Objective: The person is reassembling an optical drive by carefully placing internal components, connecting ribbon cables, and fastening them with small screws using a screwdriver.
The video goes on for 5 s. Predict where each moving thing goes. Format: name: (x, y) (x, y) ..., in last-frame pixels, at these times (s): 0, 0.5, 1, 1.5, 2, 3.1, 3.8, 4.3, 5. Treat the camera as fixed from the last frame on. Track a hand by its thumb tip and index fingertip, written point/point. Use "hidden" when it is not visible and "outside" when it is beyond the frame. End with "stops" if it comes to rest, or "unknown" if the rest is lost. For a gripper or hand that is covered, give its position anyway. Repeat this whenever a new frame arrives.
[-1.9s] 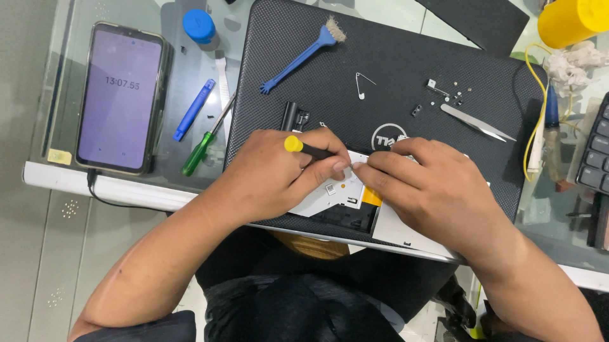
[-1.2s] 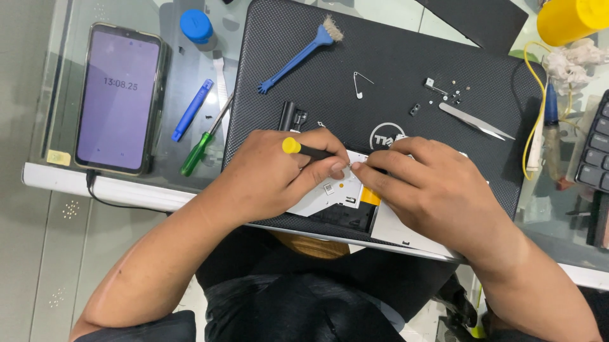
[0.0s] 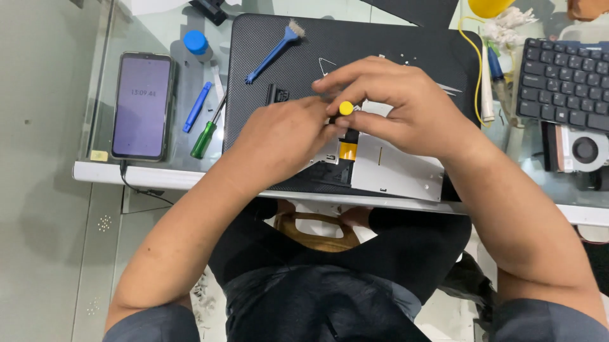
black precision screwdriver with yellow cap: (340, 114) (338, 106) (337, 96) hidden hidden (408, 51) (417, 34) outside (382, 65)
left hand: (339, 129)/(324, 107) (350, 103)/(367, 91) (329, 100)/(353, 65) (344, 94)/(366, 82) (342, 91)/(369, 62) (298, 106)/(314, 83) (413, 48)/outside outside (374, 45)/(395, 37)
right hand: (340, 117)/(334, 114) (340, 113)/(338, 110) (338, 114)/(334, 113) (347, 114)/(342, 114) (334, 110)/(337, 104) (410, 63)/(403, 58) (416, 53)/(414, 35) (390, 65)/(391, 62) (409, 60)/(405, 64)

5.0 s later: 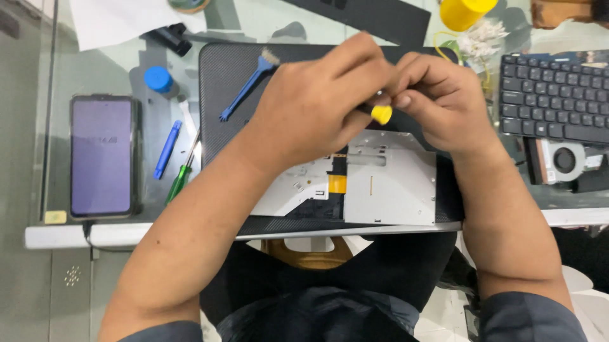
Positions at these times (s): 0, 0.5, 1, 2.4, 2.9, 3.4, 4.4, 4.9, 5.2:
black precision screwdriver with yellow cap: (369, 108) (376, 133) (388, 120) (236, 176) (247, 180) (252, 179) (231, 134) (234, 133) (238, 136)
left hand: (358, 86)/(382, 81) (392, 73)/(391, 86) (406, 64)/(386, 84) (238, 164)/(259, 158) (230, 166)/(253, 161) (226, 169)/(249, 160) (236, 132)/(237, 130) (239, 130)/(238, 129) (244, 134)/(246, 132)
right hand: (394, 94)/(389, 96) (405, 84)/(396, 89) (397, 83)/(387, 79) (368, 135)/(342, 123) (367, 136)/(341, 124) (367, 135)/(342, 122) (365, 130)/(343, 119) stops

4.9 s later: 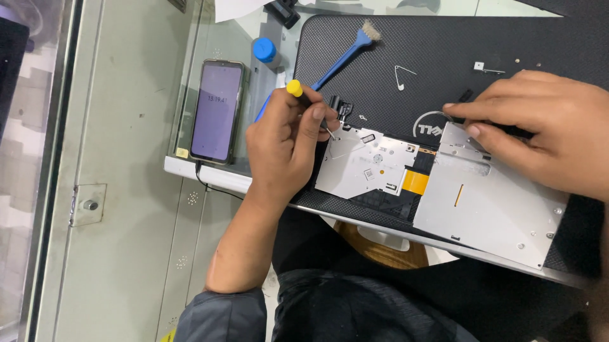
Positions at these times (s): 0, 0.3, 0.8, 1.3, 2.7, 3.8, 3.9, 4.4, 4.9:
black precision screwdriver with yellow cap: (311, 107) (314, 111) hidden hidden hidden (254, 89) (255, 69) (260, 49) (285, 65)
left hand: (316, 105)/(317, 104) (320, 110)/(323, 107) (333, 136)/(311, 120) (317, 133)/(319, 127) (324, 133)/(334, 124) (249, 77)/(251, 52) (250, 52)/(254, 34) (280, 28)/(285, 58) (304, 51)/(309, 82)
right hand: (472, 128)/(447, 109) (472, 127)/(447, 109) (465, 133)/(441, 111) (433, 189)/(406, 171) (432, 186)/(405, 171) (444, 167)/(418, 155) (476, 127)/(450, 115) (583, 42)/(575, 17) (509, 76)/(511, 75)

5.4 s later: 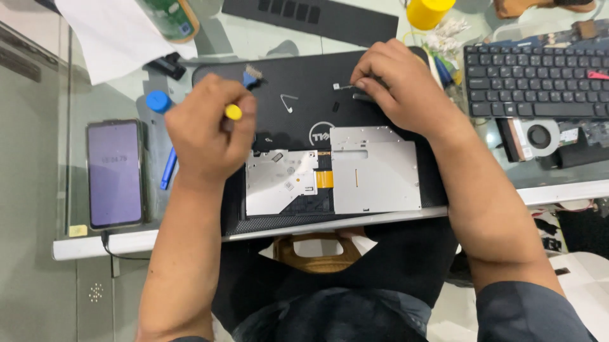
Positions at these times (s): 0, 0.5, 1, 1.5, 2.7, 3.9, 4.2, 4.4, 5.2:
black precision screwdriver with yellow cap: (230, 112) (367, 114) (363, 117) (322, 116) (309, 172) (290, 179) (290, 178) stops
left hand: (246, 100)/(252, 101) (371, 64)/(393, 67) (367, 70)/(370, 76) (334, 110)/(344, 111) (302, 143)/(313, 146) (300, 171)/(308, 166) (300, 169)/(309, 163) (300, 168)/(310, 162) (295, 165)/(304, 163)
right hand: (362, 77)/(361, 82) (395, 63)/(387, 70) (373, 76)/(373, 81) (359, 84)/(359, 87) (349, 102)/(350, 106) (337, 155)/(318, 153) (336, 156)/(320, 153) (336, 155)/(319, 153) (334, 151)/(320, 152)

